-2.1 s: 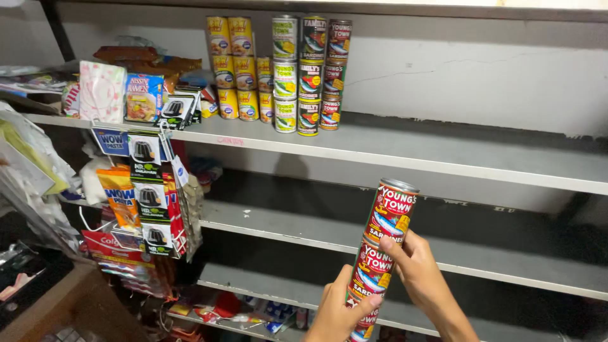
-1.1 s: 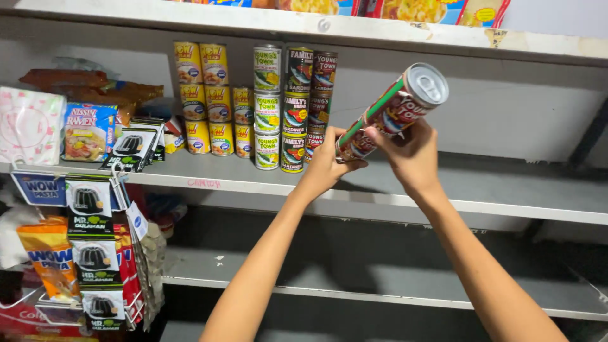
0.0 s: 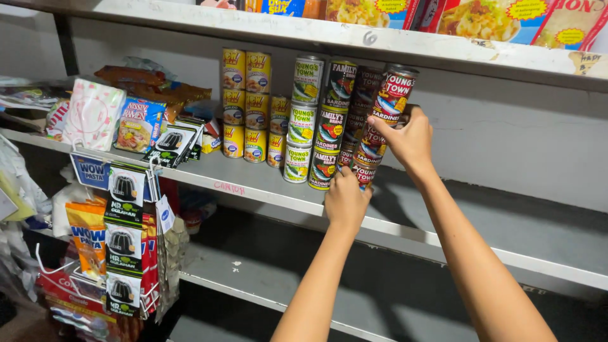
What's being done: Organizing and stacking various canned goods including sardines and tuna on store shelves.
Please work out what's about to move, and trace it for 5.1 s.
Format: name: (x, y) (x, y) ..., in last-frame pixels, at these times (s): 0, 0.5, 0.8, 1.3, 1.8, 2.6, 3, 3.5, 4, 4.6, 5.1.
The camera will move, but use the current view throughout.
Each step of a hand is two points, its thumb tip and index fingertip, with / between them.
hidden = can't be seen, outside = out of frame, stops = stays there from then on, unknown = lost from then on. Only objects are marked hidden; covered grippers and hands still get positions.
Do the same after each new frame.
stack of red Young's Town sardine cans: (382, 128) (372, 124) (372, 125) (374, 125) (373, 126) (371, 128) (361, 130) (361, 130) (361, 130) hidden hidden
left hand: (370, 190)/(348, 176) (366, 190)/(348, 182) (361, 186)/(358, 188) (364, 191)/(360, 188) (361, 191)/(360, 189) (377, 183)/(371, 189) (384, 207)/(373, 202) (367, 236)/(376, 204) outside outside outside
right hand: (371, 119)/(394, 120) (364, 113)/(381, 112) (366, 113)/(381, 111) (367, 113)/(384, 111) (367, 114)/(387, 111) (399, 156)/(427, 134) (410, 221)/(411, 209) (431, 327)/(451, 290) outside unknown

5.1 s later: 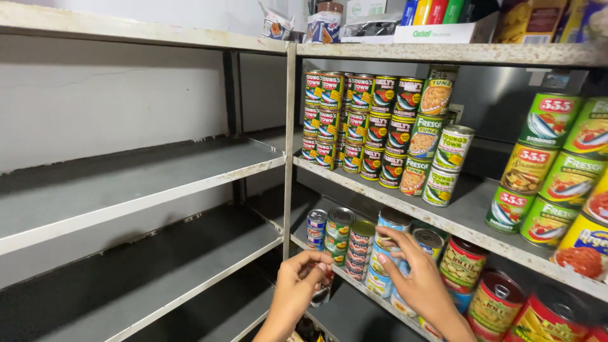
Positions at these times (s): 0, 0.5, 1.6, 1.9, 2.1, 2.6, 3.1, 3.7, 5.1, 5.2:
green Young's Town sardine can: (332, 90) (332, 90) (273, 144) (258, 202) (267, 204) (272, 208) (273, 224) (261, 228) outside outside
stack of green Young's Town sardine cans: (327, 140) (327, 140) (327, 140) (327, 140) (327, 140) (325, 132) (329, 133) (335, 135) (339, 286) (341, 297)
left hand: (324, 266)/(330, 262) (287, 215)/(292, 214) (248, 206)/(243, 188) (264, 192)/(266, 189) (273, 194)/(274, 190) (281, 201)/(280, 197) (283, 218)/(276, 207) (272, 224)/(265, 208) outside/(320, 341) outside
right hand: (380, 256)/(378, 224) (324, 111)/(332, 106) (266, 164)/(279, 141) (281, 194)/(282, 185) (316, 143)/(330, 134) (317, 134)/(336, 128) (315, 137)/(339, 132) (320, 143)/(341, 134) (345, 283)/(335, 254) (346, 303)/(329, 267)

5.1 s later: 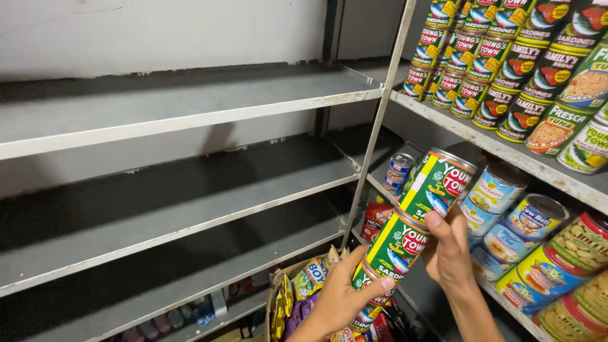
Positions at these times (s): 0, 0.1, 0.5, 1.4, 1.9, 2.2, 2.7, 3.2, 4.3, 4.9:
green Young's Town sardine can: (371, 296) (368, 312) (346, 341) (153, 335) (89, 331) (39, 328) outside outside outside outside
stack of green Young's Town sardine cans: (420, 215) (420, 228) (390, 256) (159, 268) (4, 311) outside outside outside outside outside
left hand: (393, 282)/(389, 258) (391, 295)/(386, 268) (358, 314)/(368, 296) (170, 315)/(159, 311) outside unknown
right hand: (430, 210)/(421, 185) (429, 226)/(412, 195) (393, 248)/(396, 222) (167, 257)/(179, 231) outside/(7, 280) outside outside outside outside outside

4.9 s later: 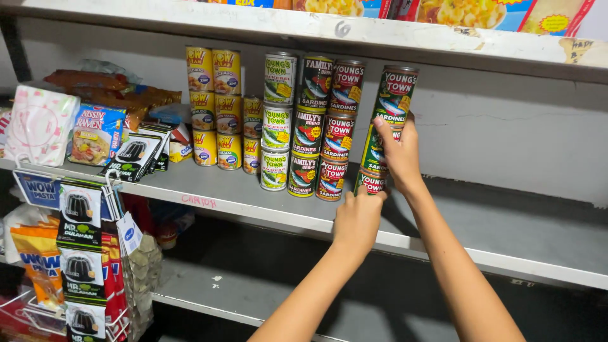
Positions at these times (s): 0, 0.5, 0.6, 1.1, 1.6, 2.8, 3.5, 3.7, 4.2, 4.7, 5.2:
green Young's Town sardine can: (371, 188) (359, 181) (358, 181) (353, 173) (353, 172) (341, 178) (341, 178) (341, 178) (341, 178) hidden hidden
stack of green Young's Town sardine cans: (388, 120) (375, 117) (373, 118) (368, 112) (367, 110) (354, 112) (354, 112) (354, 112) (354, 112) hidden hidden
left hand: (372, 204)/(381, 194) (364, 200)/(366, 198) (363, 199)/(365, 196) (362, 186)/(363, 188) (361, 187)/(361, 187) (376, 222)/(358, 226) (362, 241)/(357, 220) (358, 251)/(353, 224) outside outside unknown
right hand: (378, 119)/(385, 112) (365, 117)/(377, 106) (363, 116)/(376, 104) (367, 109)/(374, 96) (371, 112)/(374, 101) (386, 136)/(404, 116) (367, 250)/(380, 227) (362, 257)/(378, 230) outside outside unknown

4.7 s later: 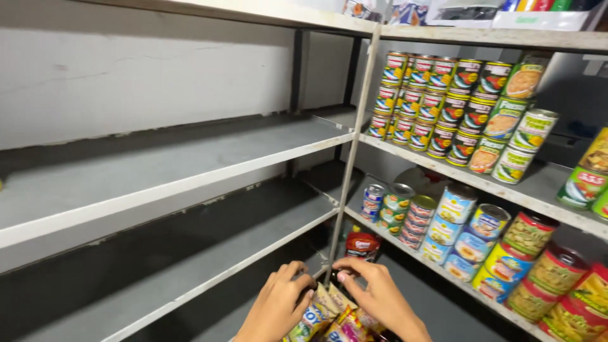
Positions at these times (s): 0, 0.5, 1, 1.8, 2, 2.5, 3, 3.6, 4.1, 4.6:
green Young's Town sardine can: (394, 69) (394, 69) (394, 69) (394, 69) (386, 69) (384, 63) (358, 124) (353, 147) (348, 155) (356, 166)
stack of green Young's Town sardine cans: (383, 113) (383, 113) (383, 113) (383, 113) (383, 113) (383, 113) (383, 113) (377, 108) (378, 109) (390, 98)
left hand: (310, 290)/(310, 283) (434, 261)/(431, 252) (453, 235)/(452, 228) (381, 165)/(380, 161) (360, 165)/(360, 162) (351, 162)/(353, 160) (368, 134)/(355, 117) (361, 149)/(353, 142) (357, 158)/(350, 151) (364, 167)/(358, 164)
right hand: (341, 274)/(338, 265) (465, 231)/(458, 223) (489, 200)/(484, 193) (387, 84)/(401, 72) (376, 71)/(404, 53) (374, 68)/(397, 48) (358, 124)/(364, 107) (364, 110)/(390, 98) (365, 110)/(391, 104) (376, 101)/(402, 94)

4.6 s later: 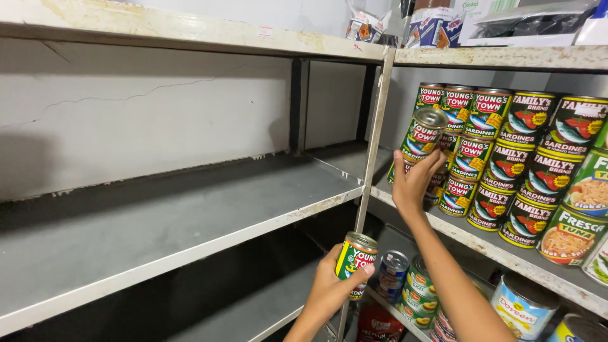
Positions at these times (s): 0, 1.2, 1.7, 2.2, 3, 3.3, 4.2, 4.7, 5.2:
green Young's Town sardine can: (357, 264) outside outside outside outside hidden hidden outside outside
stack of green Young's Town sardine cans: (416, 147) (479, 307) outside outside outside outside outside outside outside
left hand: (371, 265)/(363, 252) outside outside outside outside unknown
right hand: (395, 152)/(435, 142) (529, 340)/(489, 304) outside outside outside unknown

